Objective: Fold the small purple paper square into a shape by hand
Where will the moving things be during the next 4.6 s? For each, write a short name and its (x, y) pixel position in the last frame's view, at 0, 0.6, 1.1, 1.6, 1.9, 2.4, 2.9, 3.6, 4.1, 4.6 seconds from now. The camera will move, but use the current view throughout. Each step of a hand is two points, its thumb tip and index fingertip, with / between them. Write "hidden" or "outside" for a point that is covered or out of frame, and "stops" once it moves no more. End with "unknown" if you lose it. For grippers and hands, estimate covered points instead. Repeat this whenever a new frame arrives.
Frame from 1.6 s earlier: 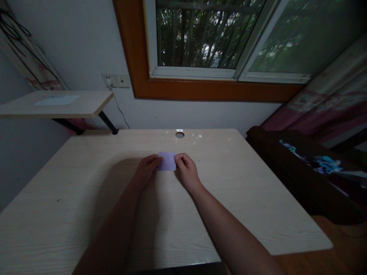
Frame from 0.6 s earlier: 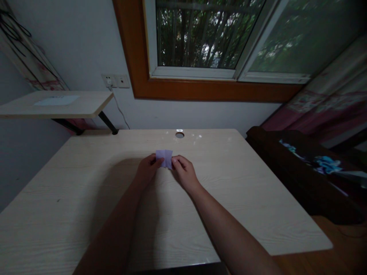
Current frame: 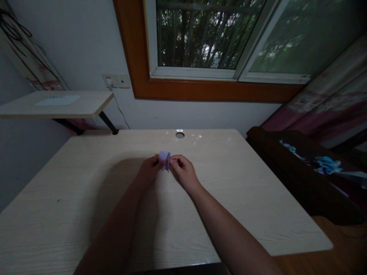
left hand: (164, 162)/(165, 165) (165, 162)/(165, 168) (166, 162)/(164, 167) (161, 158)/(162, 165) (165, 163)/(165, 166) (162, 160)/(159, 163) (163, 163)/(160, 166) (160, 158)/(159, 154) (159, 164)/(168, 160) (165, 165)/(166, 160)
right hand: (171, 161)/(169, 161) (172, 160)/(171, 163) (171, 161)/(170, 163) (173, 160)/(171, 162) (173, 160)/(171, 162) (167, 164)/(169, 157) (168, 163)/(168, 160) (173, 160)/(177, 150) (175, 159)/(180, 150) (177, 159)/(175, 156)

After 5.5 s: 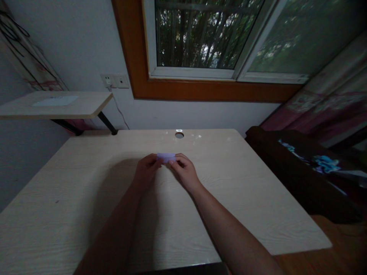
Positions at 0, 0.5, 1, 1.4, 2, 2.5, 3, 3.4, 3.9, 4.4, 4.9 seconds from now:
left hand: (162, 161)/(163, 164) (163, 163)/(158, 157) (165, 164)/(164, 158) (167, 165)/(166, 160) stops
right hand: (170, 162)/(169, 164) (171, 161)/(171, 164) (170, 162)/(175, 159) (170, 163)/(175, 155) (170, 163)/(173, 157) (170, 163)/(173, 156) (171, 163)/(174, 156) stops

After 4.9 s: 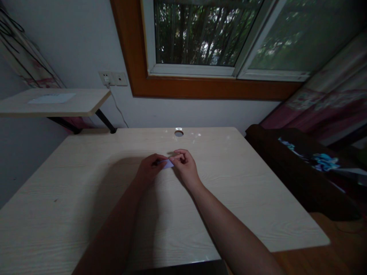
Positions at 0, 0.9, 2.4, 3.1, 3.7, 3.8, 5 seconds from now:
left hand: (165, 163)/(167, 160) (163, 160)/(163, 156) (163, 160)/(160, 150) stops
right hand: (172, 158)/(175, 153) (167, 164)/(170, 154) (168, 162)/(174, 152) stops

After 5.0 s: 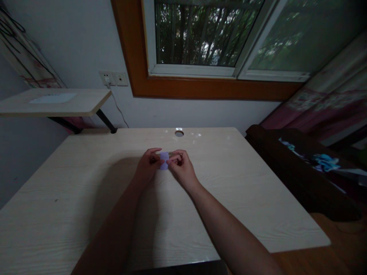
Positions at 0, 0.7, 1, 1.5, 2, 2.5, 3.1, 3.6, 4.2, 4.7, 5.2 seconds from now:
left hand: (164, 161)/(161, 150) (164, 161)/(160, 150) (163, 160)/(159, 150) (162, 160)/(158, 149) (163, 160)/(159, 149) (159, 157)/(154, 148) (164, 161)/(160, 148) (167, 165)/(163, 151) stops
right hand: (169, 162)/(174, 154) (169, 161)/(175, 154) (168, 161)/(175, 154) (168, 162)/(174, 154) (167, 162)/(173, 154) (166, 164)/(172, 155) (167, 162)/(171, 153) (171, 160)/(178, 151) (172, 158)/(180, 151) (172, 160)/(178, 152) (175, 156)/(182, 150)

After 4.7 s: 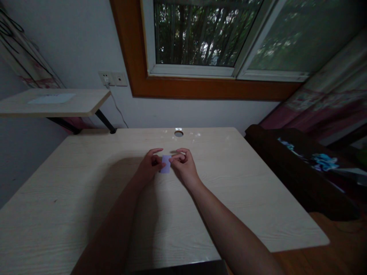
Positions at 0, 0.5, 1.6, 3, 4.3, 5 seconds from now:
small purple paper square: (166, 164) (166, 164) (161, 158) (168, 162) (168, 161) (165, 163)
left hand: (166, 165)/(163, 151) (166, 165)/(163, 151) (163, 160)/(159, 149) (164, 162)/(163, 162) (164, 161)/(164, 161) (163, 162)/(162, 165)
right hand: (171, 160)/(178, 152) (174, 156)/(182, 150) (170, 160)/(168, 161) stops

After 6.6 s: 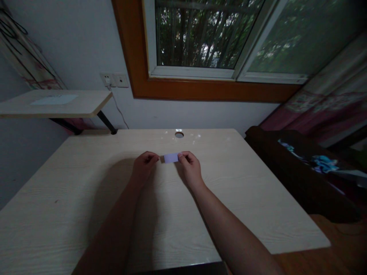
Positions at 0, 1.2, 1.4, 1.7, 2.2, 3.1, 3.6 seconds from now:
small purple paper square: (171, 158) (167, 165) (168, 163) (166, 161) (165, 165) (168, 162) (170, 164)
left hand: (157, 157)/(158, 159) (165, 163)/(165, 166) (163, 162)/(163, 164) (162, 160)/(162, 163) (164, 162)/(164, 164) (164, 160)/(164, 160) (166, 164)/(166, 165)
right hand: (180, 156)/(178, 157) (172, 163)/(170, 163) (177, 160)/(175, 160) (175, 158)/(172, 159) (171, 162)/(169, 164) (176, 158)/(174, 160) (170, 163)/(168, 164)

